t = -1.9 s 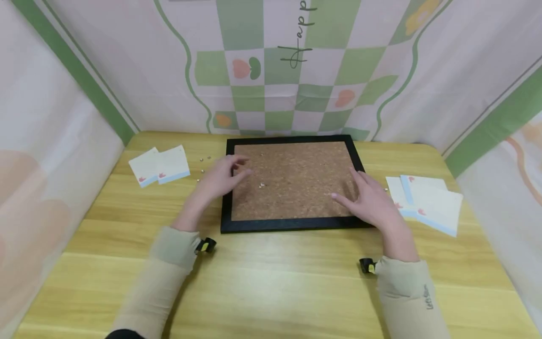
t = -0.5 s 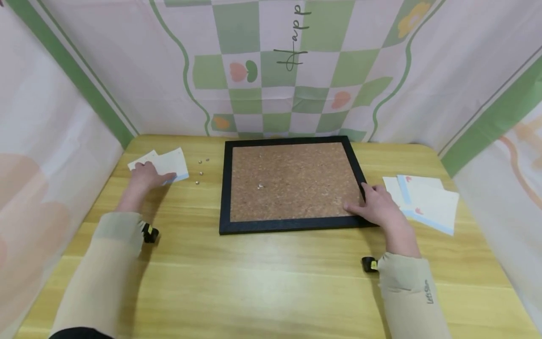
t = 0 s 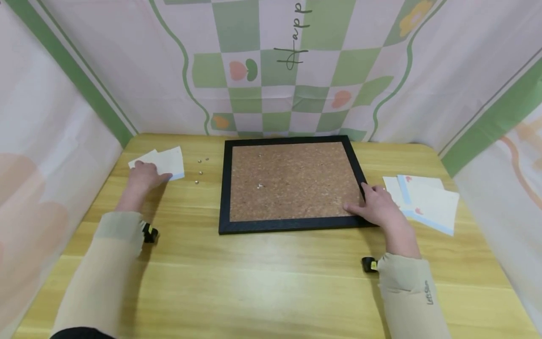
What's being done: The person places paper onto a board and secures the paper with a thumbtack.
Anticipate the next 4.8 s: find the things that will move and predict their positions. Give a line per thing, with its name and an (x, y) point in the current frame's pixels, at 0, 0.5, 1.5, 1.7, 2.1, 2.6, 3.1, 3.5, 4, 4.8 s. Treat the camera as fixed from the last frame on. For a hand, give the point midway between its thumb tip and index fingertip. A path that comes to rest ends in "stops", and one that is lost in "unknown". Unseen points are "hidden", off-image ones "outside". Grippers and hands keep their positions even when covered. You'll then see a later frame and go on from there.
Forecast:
white note paper with blue border: (169, 163) (170, 163) (165, 155) (166, 151) (180, 146) (208, 147) (234, 156) (246, 160) (250, 161) (250, 163)
left hand: (173, 175) (173, 172) (160, 155) (161, 152) (179, 149) (208, 152) (233, 160) (245, 162) (249, 158) (255, 168)

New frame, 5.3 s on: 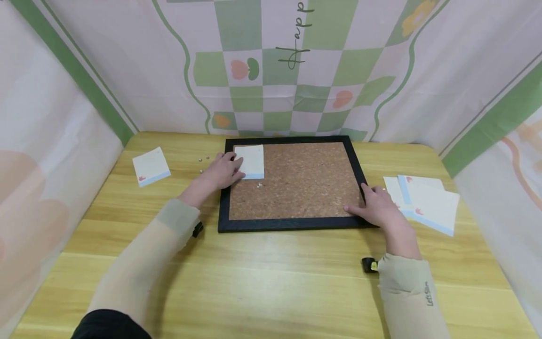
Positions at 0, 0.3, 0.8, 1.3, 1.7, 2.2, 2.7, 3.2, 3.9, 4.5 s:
right hand: (365, 195) (364, 194) (320, 184) (275, 183) (266, 181) stops

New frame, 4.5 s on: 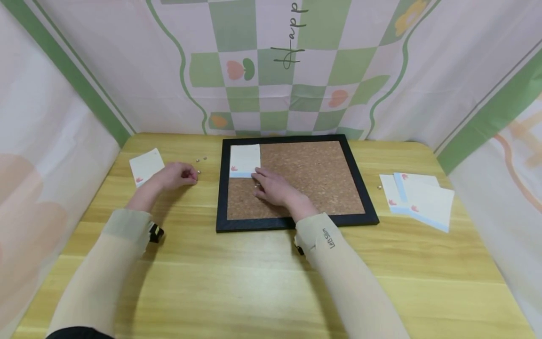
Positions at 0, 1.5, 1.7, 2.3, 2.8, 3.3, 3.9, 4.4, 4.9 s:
small metal thumbtack: (196, 180) (211, 175) (213, 176) (219, 168) (222, 166) (229, 162) (239, 153) (244, 150) (247, 150)
left hand: (207, 181) (224, 174) (225, 176) (229, 170) (233, 168) (238, 163) (251, 154) (254, 150) (258, 149)

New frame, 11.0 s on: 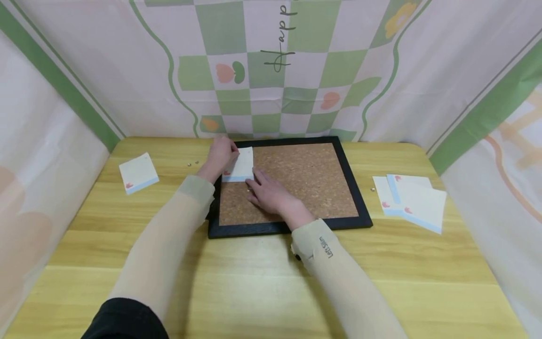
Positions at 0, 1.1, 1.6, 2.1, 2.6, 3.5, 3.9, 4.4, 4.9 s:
white note paper with blue border: (423, 208) (423, 208) (423, 208) (423, 208) (422, 206) (416, 204) (413, 200) (408, 198) (402, 185)
left hand: (249, 154) (239, 166) (231, 176) stops
right hand: (258, 187) (320, 201) (346, 190) (390, 183) (437, 190) (434, 200) (435, 197) (439, 190) (425, 182)

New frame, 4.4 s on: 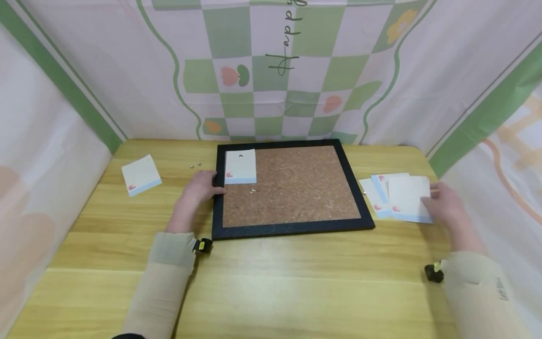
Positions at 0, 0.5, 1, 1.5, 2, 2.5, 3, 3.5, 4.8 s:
white note paper with blue border: (410, 200) (404, 186) (370, 178) (332, 170) (305, 167) (288, 163) (277, 163) (271, 162) (267, 163)
right hand: (439, 192) (426, 184) (392, 173) (355, 165) (330, 162) (314, 159) (303, 158) (299, 158) (290, 165)

